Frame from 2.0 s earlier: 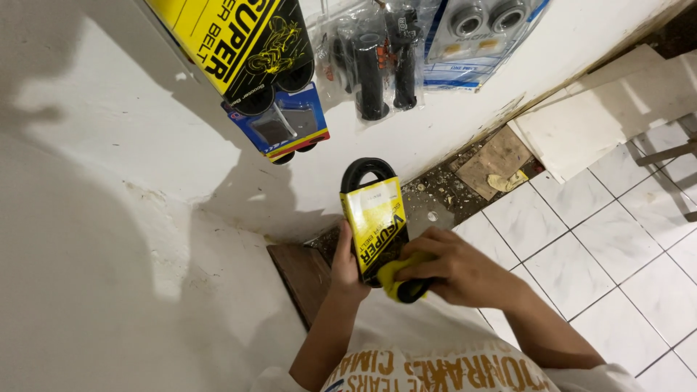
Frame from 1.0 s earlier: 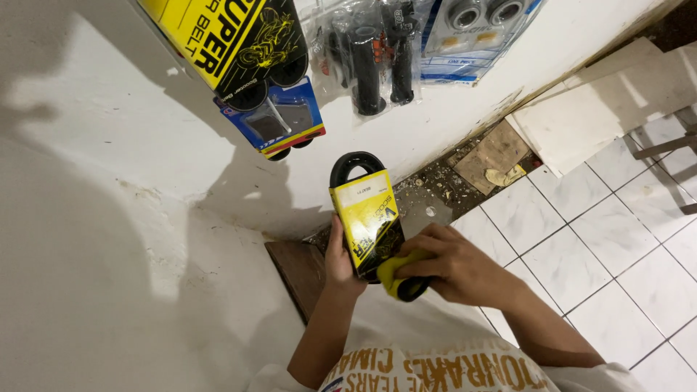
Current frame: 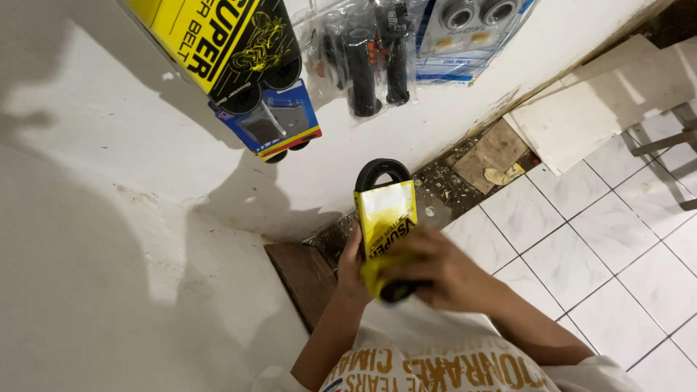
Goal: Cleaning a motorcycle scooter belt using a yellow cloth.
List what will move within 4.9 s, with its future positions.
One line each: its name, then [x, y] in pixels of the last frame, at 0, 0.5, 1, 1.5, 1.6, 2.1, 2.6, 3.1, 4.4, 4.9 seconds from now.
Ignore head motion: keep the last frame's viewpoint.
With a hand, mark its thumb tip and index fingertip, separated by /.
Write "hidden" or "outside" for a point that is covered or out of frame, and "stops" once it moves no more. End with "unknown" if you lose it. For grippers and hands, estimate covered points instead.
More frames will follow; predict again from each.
black scooter belt in yellow sleeve: [387, 222] [394, 222] [381, 222] [367, 216] [370, 219] [376, 223] [386, 226] [390, 229] [396, 235] [397, 235]
yellow cloth with black trim: [389, 278] [388, 237] [394, 215] [356, 249] [359, 239] [369, 237] [379, 240] [382, 246] [423, 190] [414, 200]
left hand: [355, 222]/[388, 212] [358, 231]/[387, 221] [348, 225]/[377, 215] [332, 221]/[369, 210] [335, 226]/[368, 216] [342, 230]/[372, 220] [358, 234]/[383, 224] [363, 235]/[385, 224] [364, 234]/[393, 227] [367, 235]/[392, 227]
right hand: [406, 278]/[385, 266] [400, 262]/[383, 234] [396, 242]/[381, 211] [371, 266]/[350, 242] [375, 259]/[354, 232] [382, 256]/[365, 223] [393, 253]/[380, 221] [396, 249]/[385, 223] [421, 223]/[418, 191] [418, 226]/[416, 193]

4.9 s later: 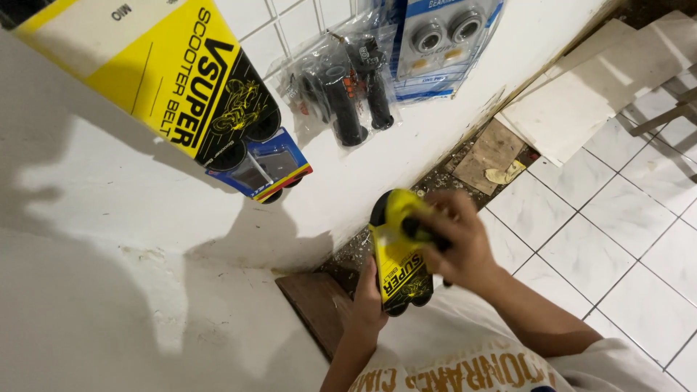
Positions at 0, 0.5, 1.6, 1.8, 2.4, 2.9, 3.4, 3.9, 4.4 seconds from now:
yellow cloth with black trim: [412, 220] [388, 260] [422, 213] [427, 211] [410, 239] [425, 224] [421, 221] [431, 235] [404, 256]
left hand: [372, 257]/[395, 245] [370, 256]/[391, 244] [367, 258]/[393, 242] [370, 256]/[398, 245] [370, 255]/[397, 243] [368, 256]/[400, 246] [372, 260]/[401, 251] [354, 253]/[390, 245] [374, 259]/[401, 248]
right hand: [418, 245]/[413, 213] [404, 267]/[391, 234] [433, 234]/[427, 202] [439, 231]/[435, 199] [426, 260]/[413, 228] [438, 247]/[429, 212] [430, 246]/[422, 214] [440, 257]/[435, 224] [423, 272]/[406, 240]

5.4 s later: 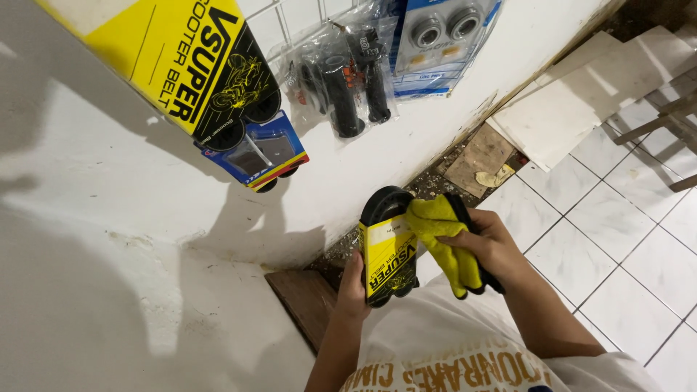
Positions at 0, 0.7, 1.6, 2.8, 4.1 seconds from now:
left hand: [355, 251]/[384, 244] [367, 256]/[390, 248] [377, 256]/[391, 242] [376, 256]/[395, 248] [358, 254]/[386, 241]

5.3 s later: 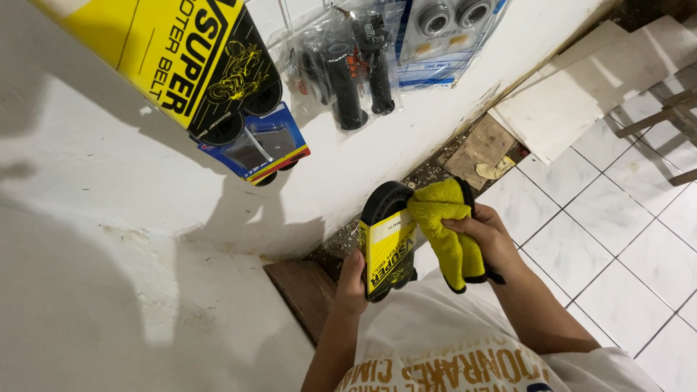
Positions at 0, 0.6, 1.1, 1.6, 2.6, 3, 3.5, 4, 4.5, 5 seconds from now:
yellow cloth with black trim: [448, 228] [448, 226] [445, 226] [435, 238] [432, 275] [442, 244] [414, 234] [404, 245] [405, 246] [474, 176]
left hand: [354, 249]/[385, 242] [362, 249]/[387, 239] [370, 250]/[388, 238] [372, 249]/[387, 237] [360, 245]/[388, 237] [363, 251]/[373, 223] [391, 255]/[383, 228] [392, 261]/[381, 225] [386, 253]/[375, 227] [373, 247]/[373, 224]
right hand: [451, 223]/[439, 212] [450, 222]/[439, 214] [447, 223]/[437, 214] [434, 236]/[421, 224] [437, 274]/[409, 247] [446, 251]/[426, 219] [413, 248]/[416, 220] [405, 249]/[407, 231] [420, 229]/[416, 216] [521, 175]/[522, 160]

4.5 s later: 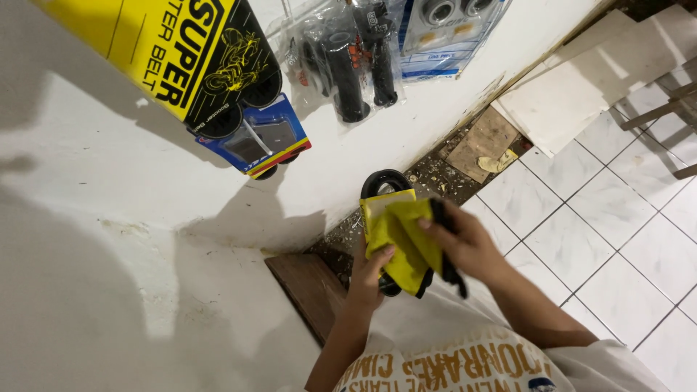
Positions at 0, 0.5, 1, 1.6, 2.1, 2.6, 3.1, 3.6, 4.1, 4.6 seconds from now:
black scooter belt in yellow sleeve: [388, 229] [385, 230] [380, 234] [383, 231] [395, 236] [407, 236] [408, 233] [379, 223] [366, 223] [370, 225]
yellow cloth with black trim: [408, 243] [480, 172] [404, 236] [410, 255] [411, 258] [416, 273] [416, 273] [405, 256] [403, 248] [414, 232]
left hand: [389, 249]/[378, 223] [376, 243]/[376, 219] [366, 236]/[383, 221] [396, 257]/[384, 224] [406, 264]/[396, 227] [412, 267]/[403, 228] [403, 268]/[394, 229] [383, 250]/[377, 220] [376, 240]/[372, 219] [382, 242]/[375, 220]
right hand: [424, 226]/[420, 213] [529, 172]/[529, 156] [432, 285]/[399, 266] [426, 254]/[424, 226] [414, 268]/[413, 246] [415, 263]/[410, 248] [418, 226]/[434, 193] [424, 245]/[419, 208] [435, 241]/[419, 230] [437, 224]/[428, 214]

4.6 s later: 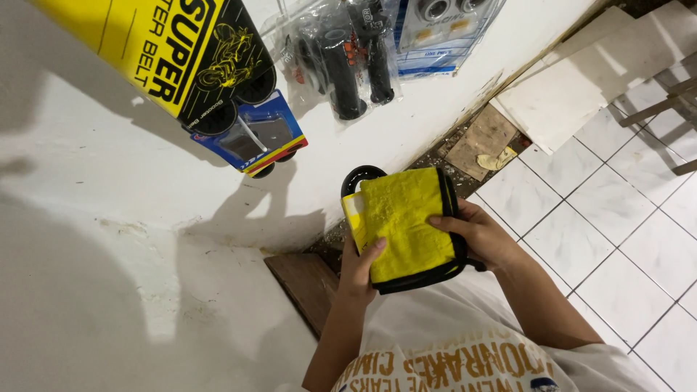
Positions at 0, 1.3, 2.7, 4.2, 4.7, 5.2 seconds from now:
black scooter belt in yellow sleeve: [368, 222] [369, 224] [382, 228] [377, 228] [379, 229] [366, 232]
yellow cloth with black trim: [412, 229] [413, 244] [414, 242] [433, 232] [423, 229] [403, 242]
left hand: [379, 239]/[373, 217] [376, 251]/[373, 221] [385, 258]/[375, 217] [389, 246]/[375, 219] [391, 250]/[378, 224] [370, 257]/[370, 219]
right hand: [435, 221]/[426, 211] [445, 234]/[430, 221] [449, 211]/[440, 174] [459, 194]/[449, 187] [442, 204]/[462, 188] [441, 198]/[432, 187]

